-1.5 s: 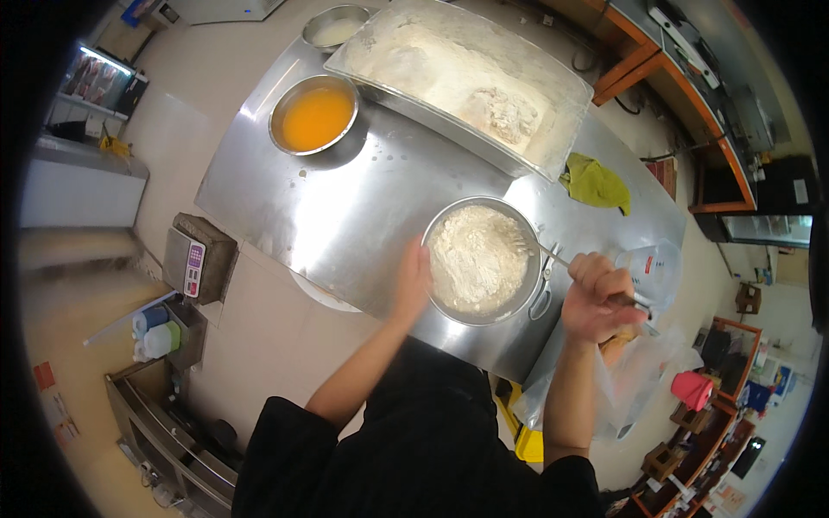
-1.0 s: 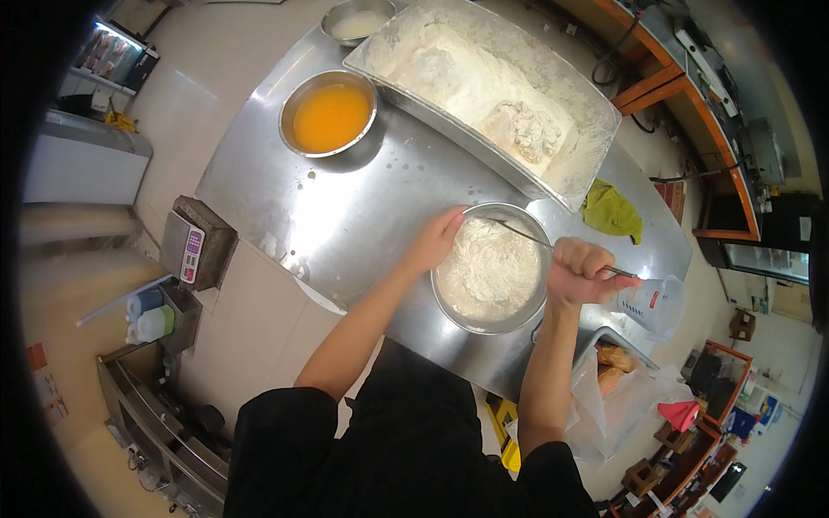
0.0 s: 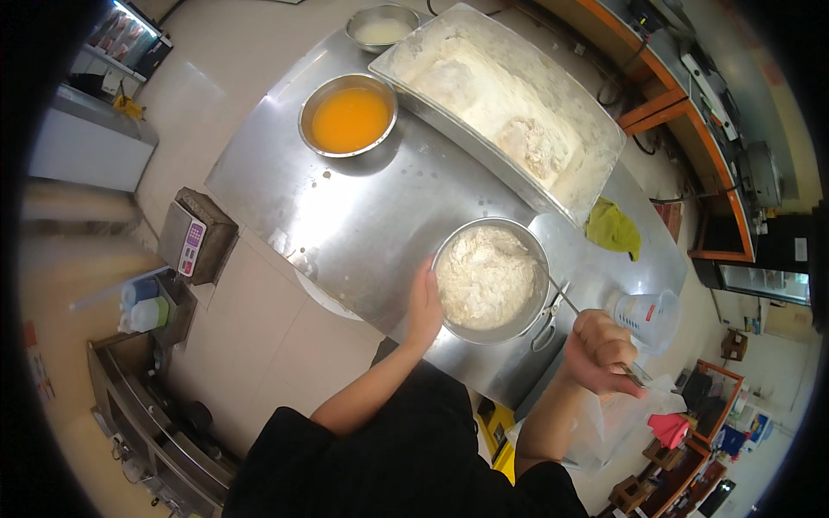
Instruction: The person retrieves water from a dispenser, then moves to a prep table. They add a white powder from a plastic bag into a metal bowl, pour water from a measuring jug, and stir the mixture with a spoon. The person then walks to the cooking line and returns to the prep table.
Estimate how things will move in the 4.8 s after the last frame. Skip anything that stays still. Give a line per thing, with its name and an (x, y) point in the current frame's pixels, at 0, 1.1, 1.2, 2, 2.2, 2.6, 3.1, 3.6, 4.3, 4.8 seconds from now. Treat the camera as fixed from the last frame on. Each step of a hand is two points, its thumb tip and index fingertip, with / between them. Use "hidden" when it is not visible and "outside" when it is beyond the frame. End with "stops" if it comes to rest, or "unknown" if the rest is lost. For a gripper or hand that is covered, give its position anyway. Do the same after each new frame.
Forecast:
metal pot of flour batter: (490, 280) (474, 274) (474, 273) (478, 271) (478, 271) (483, 276) (486, 274) (487, 270) (482, 266) (482, 263)
long metal spoon: (575, 312) (521, 275) (525, 283) (528, 281) (531, 280) (568, 286) (543, 259) (526, 238) (525, 306) (535, 320)
left hand: (429, 271)/(434, 259) (470, 198)/(482, 203) (461, 191)/(475, 197) (418, 224)/(439, 218) (426, 229)/(435, 220) (426, 248)/(429, 234) (449, 229)/(460, 217) (434, 245)/(435, 232) (449, 213)/(459, 210) (445, 215)/(450, 209)
right hand: (647, 398)/(602, 360) (630, 276)/(572, 285) (635, 295)/(576, 299) (606, 307)/(562, 297) (612, 309)/(568, 297) (656, 331)/(604, 314) (643, 261)/(593, 270) (619, 236)/(567, 251) (620, 322)/(563, 322) (618, 352)/(566, 338)

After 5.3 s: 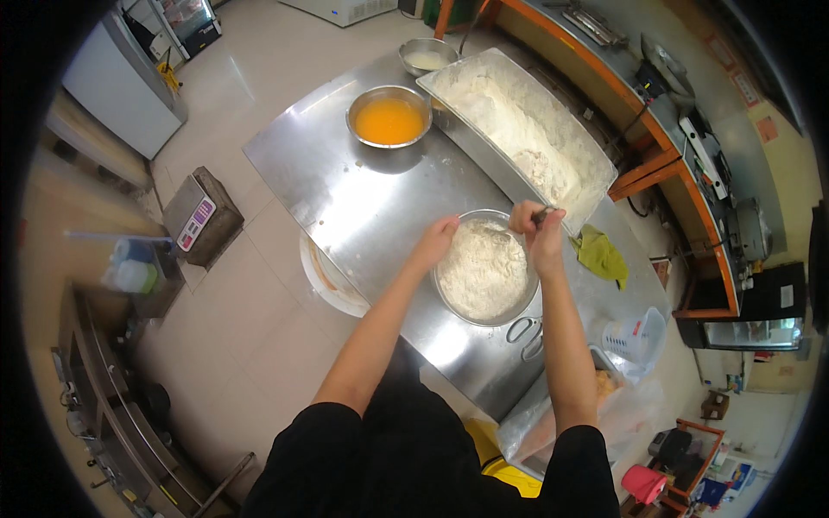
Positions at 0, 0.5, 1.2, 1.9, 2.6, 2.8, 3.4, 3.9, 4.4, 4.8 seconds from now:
long metal spoon: (518, 225) (549, 259) (566, 281) (520, 272) (513, 259) (527, 274) (525, 298) (547, 269) (511, 245) (532, 280)
left hand: (457, 220)/(459, 218) (455, 219)/(455, 216) (461, 215)/(463, 212) (505, 228)/(506, 230) (446, 236)/(451, 230) (456, 225)/(461, 222) (457, 223)/(461, 220) (458, 223)/(463, 219) (461, 219)/(468, 216) (487, 210)/(491, 211)
right hand: (563, 211)/(535, 232) (616, 221)/(585, 238) (638, 305)/(596, 294) (584, 301)/(546, 304) (573, 284)/(539, 287) (602, 318)/(555, 309) (598, 353)/(548, 337) (625, 316)/(573, 303) (562, 272)/(530, 270) (618, 320)/(572, 314)

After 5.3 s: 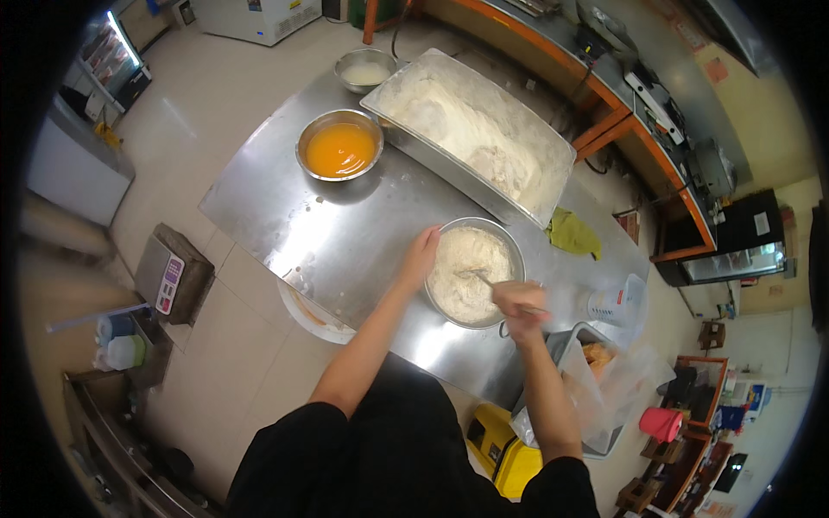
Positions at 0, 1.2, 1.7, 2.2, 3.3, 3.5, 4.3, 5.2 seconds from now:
long metal spoon: (495, 286) (488, 229) (547, 274) (517, 293) (439, 313) stops
left hand: (437, 230)/(443, 227) (430, 244)/(434, 236) (430, 243)/(434, 235) (430, 257)/(432, 246) (198, 383)/(200, 381) (172, 290)/(177, 296) (215, 52)/(230, 52) outside
right hand: (560, 321)/(531, 313) (523, 222)/(514, 235) (614, 248)/(581, 267) (587, 316)/(560, 309) (444, 364)/(448, 347) (456, 412)/(468, 393) (271, 69)/(271, 71) (417, 55)/(423, 52)

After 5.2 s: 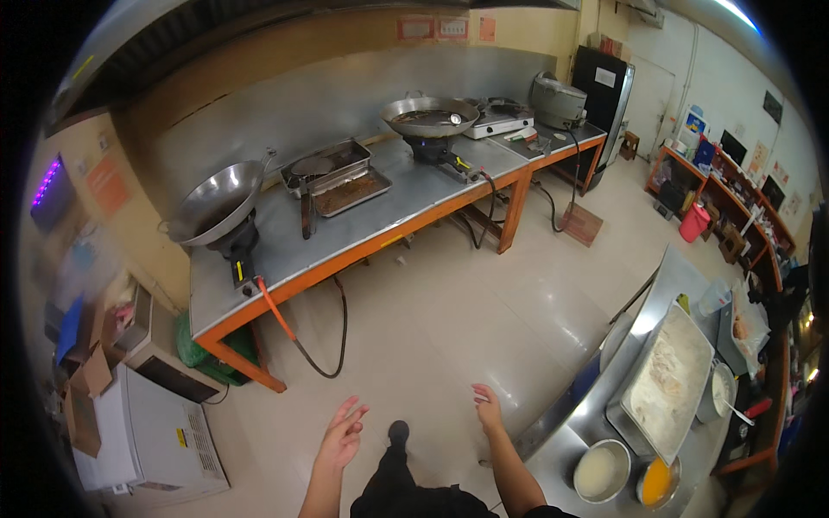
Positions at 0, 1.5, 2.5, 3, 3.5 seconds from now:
white, green and orange paper food box: (521, 135) (521, 135) (532, 166) (447, 258) (398, 348)
left hand: (337, 408)/(353, 401) (473, 285)/(466, 276) (518, 255)/(510, 261) (445, 271)/(442, 283) (403, 356)/(402, 369)
right hand: (481, 395)/(475, 385) (544, 178)/(543, 179) (536, 181)/(536, 181) (464, 230)/(458, 230) (317, 239)/(319, 240)

